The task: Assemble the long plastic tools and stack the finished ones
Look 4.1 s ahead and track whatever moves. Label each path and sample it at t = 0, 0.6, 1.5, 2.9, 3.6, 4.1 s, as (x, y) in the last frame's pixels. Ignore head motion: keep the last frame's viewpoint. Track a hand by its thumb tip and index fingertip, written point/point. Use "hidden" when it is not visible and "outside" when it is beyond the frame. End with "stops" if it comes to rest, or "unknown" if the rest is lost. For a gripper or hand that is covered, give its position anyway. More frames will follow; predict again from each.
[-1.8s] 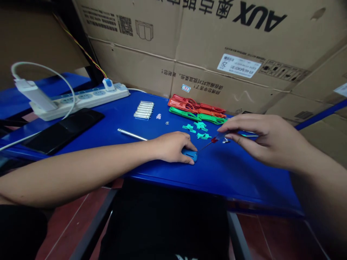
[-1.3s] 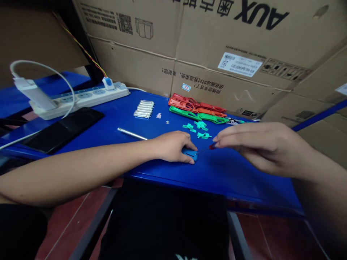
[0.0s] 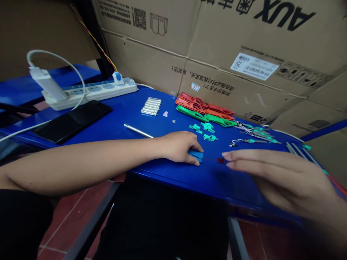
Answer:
small red-handled screwdriver: (220, 160) (222, 149) (219, 141) (217, 144) (215, 146) (214, 145)
left hand: (198, 165)/(204, 153) (199, 165)/(204, 153) (209, 155)/(209, 158) (207, 157)/(209, 159) (199, 167)/(203, 155) (201, 167)/(204, 155)
right hand: (250, 173)/(227, 171) (241, 148)/(229, 145) (223, 133)/(225, 136) (218, 137)/(225, 139) (212, 136)/(228, 139) (209, 134)/(229, 143)

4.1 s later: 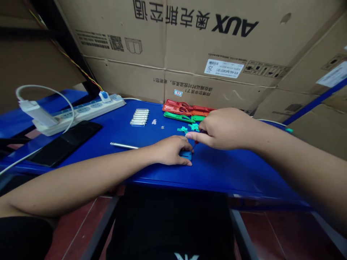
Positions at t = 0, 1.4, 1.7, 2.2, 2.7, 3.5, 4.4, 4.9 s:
small red-handled screwdriver: (196, 143) (205, 135) (206, 140) (205, 141) stops
long blue utility lighter: (183, 154) (181, 153) (167, 152) (173, 127) (212, 105) (195, 113) (195, 130) (305, 161)
left hand: (192, 166)/(194, 154) (188, 169)/(195, 146) (156, 160)/(161, 147) (173, 132)/(178, 126) (165, 96)/(167, 104) (182, 117)/(177, 123) (192, 122)/(187, 131) (194, 131)/(194, 133)
right hand: (189, 134)/(211, 139) (210, 134)/(208, 135) (211, 141)/(211, 140) (182, 140)/(176, 126) (216, 110)/(205, 114) (202, 125)/(200, 114) (201, 146)/(202, 135) (300, 164)/(303, 170)

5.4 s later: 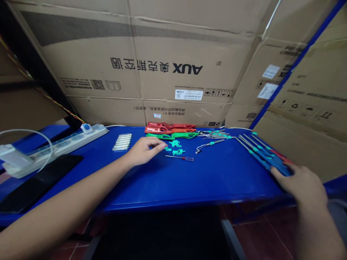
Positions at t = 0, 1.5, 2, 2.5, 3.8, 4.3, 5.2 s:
bunch of blue utility lighters: (262, 156) (267, 153) (271, 157) (269, 161) hidden (274, 160) (274, 160)
left hand: (166, 145)/(168, 147) (167, 149)/(169, 149) (167, 150)/(169, 149) (168, 150)/(170, 149) (167, 151)/(169, 150) (132, 127)/(131, 128) (164, 174)/(165, 174)
right hand: (269, 164)/(283, 164) (271, 160)/(282, 161) (284, 157)/(285, 158) (288, 160)/(289, 162) unknown

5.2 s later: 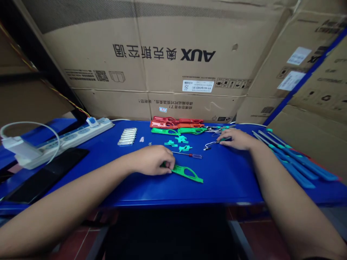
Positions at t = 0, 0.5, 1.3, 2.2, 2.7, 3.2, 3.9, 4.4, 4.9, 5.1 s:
green plastic handle shell: (183, 172) (181, 172) (178, 168) (176, 168) (172, 168) (171, 170) (175, 169) (177, 170) stops
metal nozzle tube with teal collar and wires: (222, 140) (209, 140) (205, 172) (191, 170) (188, 167) (188, 167) (198, 171) (200, 172) (197, 172) (195, 171)
left hand: (170, 171)/(171, 171) (176, 160)/(174, 159) (173, 169)/(174, 169) (174, 164)/(176, 161) (171, 175)/(176, 166) (174, 169)/(176, 166) (173, 169)/(177, 171) (171, 171)/(177, 175) stops
right hand: (220, 143)/(217, 142) (213, 143)/(210, 141) (205, 180)/(204, 175) (184, 168)/(178, 167) (180, 168)/(175, 169) (181, 169)/(174, 170) (194, 175)/(191, 173) (195, 173)/(188, 172) (189, 174)/(187, 178) (189, 174)/(186, 178)

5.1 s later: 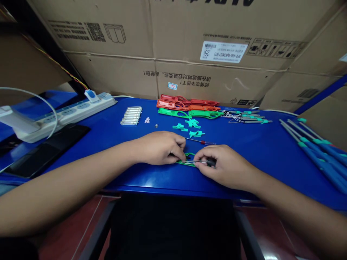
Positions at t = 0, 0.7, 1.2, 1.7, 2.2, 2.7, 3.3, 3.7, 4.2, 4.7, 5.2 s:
green plastic handle shell: (185, 160) (185, 160) (186, 160) (190, 159) (192, 163) (191, 163) (191, 162) (187, 162) (184, 162) (184, 162) (179, 158)
metal nozzle tube with teal collar and wires: (211, 163) (209, 163) (217, 171) (221, 167) (224, 167) (222, 168) (218, 167) (215, 169) (212, 169) (210, 169) (214, 164)
left hand: (179, 158)/(185, 164) (179, 160)/(184, 167) (177, 160)/(185, 166) (192, 168)/(192, 164) (195, 171)/(203, 168) (195, 171)/(203, 168) (195, 173)/(202, 167) (194, 175)/(193, 168) (182, 172)/(187, 170) (180, 174)/(186, 171) (173, 169)/(181, 165)
right hand: (200, 164)/(196, 167) (201, 166)/(200, 169) (210, 171)/(206, 173) (219, 168)/(211, 164) (214, 166)/(207, 166) (213, 166)/(206, 167) (210, 167)/(208, 170) (212, 169)/(199, 169) (207, 169)/(203, 171) (205, 170)/(204, 172) (206, 118)/(202, 118)

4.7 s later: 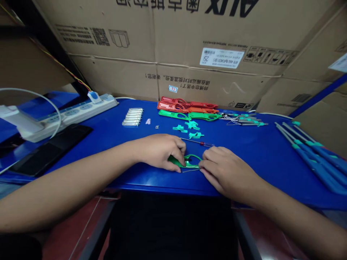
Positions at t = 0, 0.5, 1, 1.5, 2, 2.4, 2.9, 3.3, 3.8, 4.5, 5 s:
green plastic handle shell: (183, 162) (179, 159) (175, 158) stops
metal nozzle tube with teal collar and wires: (209, 169) (213, 164) (213, 164) (213, 164) (213, 164) (213, 164) (213, 164) (204, 163) (202, 161) (205, 163) (206, 163)
small teal plastic trigger: hidden (178, 128) (178, 128) (178, 123) (187, 129) (185, 127) (183, 133) (187, 156) (187, 158) stops
left hand: (180, 174)/(186, 171) (173, 169)/(181, 165) (174, 132)/(176, 128) (174, 125)/(175, 126) (186, 135)/(187, 135) (188, 135)/(185, 139) (187, 158)/(190, 159) (173, 160)/(177, 154) (177, 157)/(179, 157) stops
right hand: (204, 170)/(203, 172) (205, 120)/(201, 120) (202, 135)/(199, 133) (204, 131)/(199, 129) (189, 133)/(185, 126) (189, 133)/(186, 133) (190, 139)/(188, 141) (195, 160)/(196, 162) (196, 162)/(195, 166) stops

